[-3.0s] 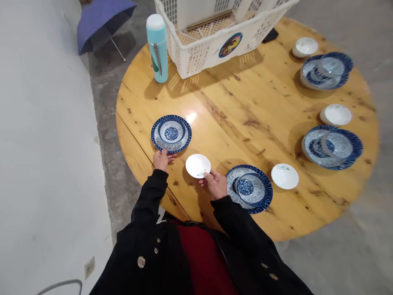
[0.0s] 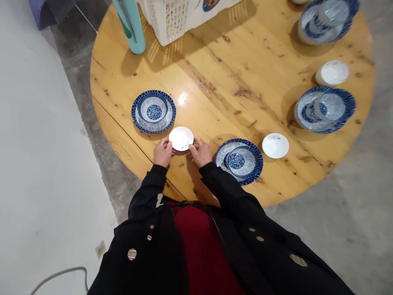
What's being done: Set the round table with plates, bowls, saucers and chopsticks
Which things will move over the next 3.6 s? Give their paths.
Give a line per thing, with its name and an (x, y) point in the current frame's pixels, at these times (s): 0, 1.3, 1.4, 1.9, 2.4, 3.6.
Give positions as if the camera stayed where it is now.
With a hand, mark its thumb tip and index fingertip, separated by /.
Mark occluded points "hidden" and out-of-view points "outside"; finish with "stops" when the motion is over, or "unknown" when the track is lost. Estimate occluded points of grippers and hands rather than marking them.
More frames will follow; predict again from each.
left hand: (172, 142)/(173, 141) (168, 169)/(168, 168) (176, 177)/(174, 176) (224, 198)/(218, 196) (247, 186)/(236, 182) outside
right hand: (189, 145)/(189, 140) (206, 191)/(201, 187) (217, 199)/(211, 195) (283, 212)/(270, 202) (274, 209)/(260, 201) outside

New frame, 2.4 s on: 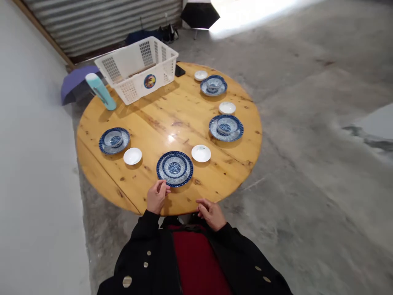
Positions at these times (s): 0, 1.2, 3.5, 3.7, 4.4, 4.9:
left hand: (167, 183)/(167, 184) (315, 152)/(313, 156) (239, 46)/(238, 49) (233, 41)/(232, 45) (222, 45)/(219, 53) (207, 49)/(205, 57)
right hand: (198, 204)/(195, 203) (341, 169)/(324, 172) unknown

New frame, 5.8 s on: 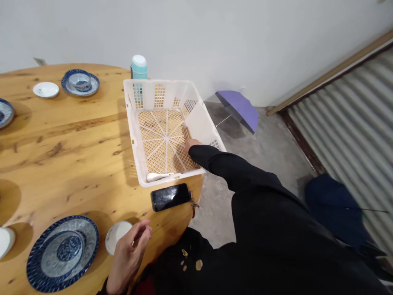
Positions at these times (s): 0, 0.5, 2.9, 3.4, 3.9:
bundle of wooden chopsticks: (188, 139) (183, 143) outside outside outside
left hand: (150, 231)/(151, 225) (142, 233)/(144, 226) unknown
right hand: (183, 150)/(187, 146) (182, 152)/(187, 146) outside outside outside

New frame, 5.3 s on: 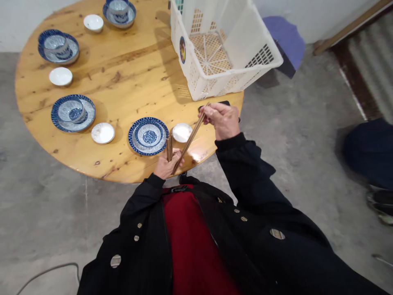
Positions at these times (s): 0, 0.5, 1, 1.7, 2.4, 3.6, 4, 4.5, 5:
bundle of wooden chopsticks: (170, 151) (181, 149) (182, 147) (180, 147) (182, 146) stops
pair of wooden chopsticks: (189, 142) (185, 138) (183, 137) (183, 136) stops
left hand: (182, 153)/(182, 152) (192, 156)/(193, 162) (192, 153)/(192, 158) (189, 153)/(189, 157) (191, 152)/(191, 157) (191, 151)/(192, 155) (191, 151)/(193, 156) (193, 151)/(192, 156) (188, 151)/(187, 156)
right hand: (200, 106)/(200, 114) (175, 107)/(181, 110) (174, 114)/(176, 115) (174, 111)/(177, 114) (175, 113)/(179, 115) (172, 117)/(178, 117) (174, 118)/(177, 116) (173, 117)/(177, 117) (176, 115)/(182, 118)

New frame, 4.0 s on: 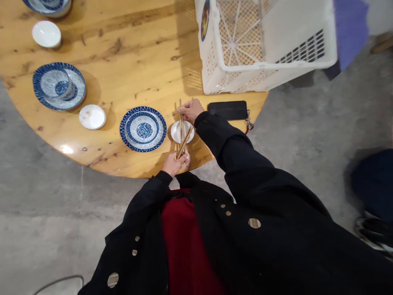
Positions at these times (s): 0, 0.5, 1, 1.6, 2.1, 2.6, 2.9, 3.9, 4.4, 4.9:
bundle of wooden chopsticks: (183, 145) (183, 144) (180, 144) (157, 160) (126, 165) (103, 173) (115, 163) (96, 175) (99, 196) (66, 191)
pair of wooden chopsticks: hidden hidden hidden hidden hidden hidden hidden (144, 169) (170, 148) (115, 172)
left hand: (187, 155)/(188, 160) (189, 156)/(187, 160) (184, 154)/(182, 159) (170, 159)/(178, 164) (144, 165)/(147, 163) unknown
right hand: (176, 111)/(180, 111) (175, 111)/(180, 111) (179, 108)/(184, 114) (163, 146)/(163, 142) (117, 177)/(121, 175) (106, 174)/(108, 176) (107, 170)/(110, 171) (139, 165)/(151, 167) (174, 150)/(172, 151) (103, 173)/(109, 175)

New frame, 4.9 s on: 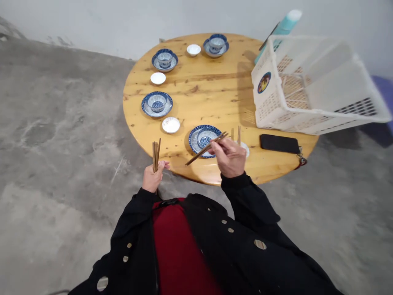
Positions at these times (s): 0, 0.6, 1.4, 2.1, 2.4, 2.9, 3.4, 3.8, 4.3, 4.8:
bundle of wooden chopsticks: (156, 158) (139, 150) (151, 129) (152, 128) (150, 128) (136, 116) (113, 106) (96, 101) (106, 78) (130, 67)
pair of wooden chopsticks: (206, 148) (167, 139) (171, 124) stops
left hand: (167, 160)/(170, 163) (146, 154)/(150, 162) (158, 133)/(157, 140) (155, 131)/(154, 139) (153, 130)/(153, 138) (140, 116)/(141, 129) (115, 108)/(115, 124) (103, 108)/(106, 121) (116, 86)/(114, 92) (138, 80)/(135, 81)
right hand: (211, 141)/(209, 146) (175, 123)/(178, 126) (180, 115)/(180, 114) (181, 113)/(180, 116) (186, 113)/(185, 115) (134, 103)/(138, 105) (101, 94)/(105, 101) (82, 95)/(88, 100) (92, 67)/(92, 68) (118, 54)/(120, 55)

